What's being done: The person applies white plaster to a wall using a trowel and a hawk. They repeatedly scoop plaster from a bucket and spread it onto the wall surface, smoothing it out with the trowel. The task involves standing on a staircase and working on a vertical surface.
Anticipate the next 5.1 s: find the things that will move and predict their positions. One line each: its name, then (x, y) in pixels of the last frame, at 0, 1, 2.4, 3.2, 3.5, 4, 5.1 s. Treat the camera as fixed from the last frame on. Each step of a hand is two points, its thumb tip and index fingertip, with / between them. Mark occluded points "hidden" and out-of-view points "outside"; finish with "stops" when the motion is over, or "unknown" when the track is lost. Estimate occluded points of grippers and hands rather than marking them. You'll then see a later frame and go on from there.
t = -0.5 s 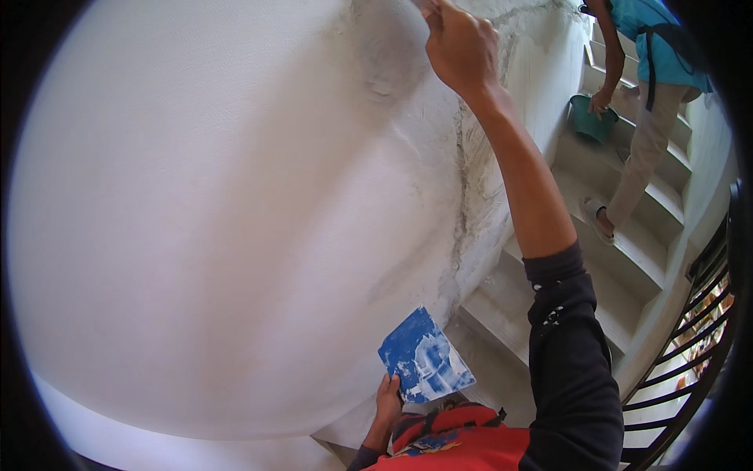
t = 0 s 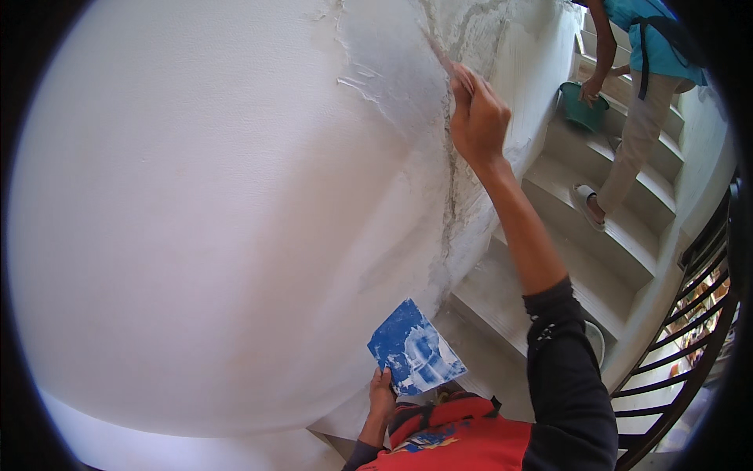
red plastic scraper: (447, 64) (437, 63) outside (389, 10) outside outside hidden
right hand: (451, 99)/(447, 80) (439, 75)/(442, 57) (447, 4)/outside (402, 30)/(384, 21) outside outside outside

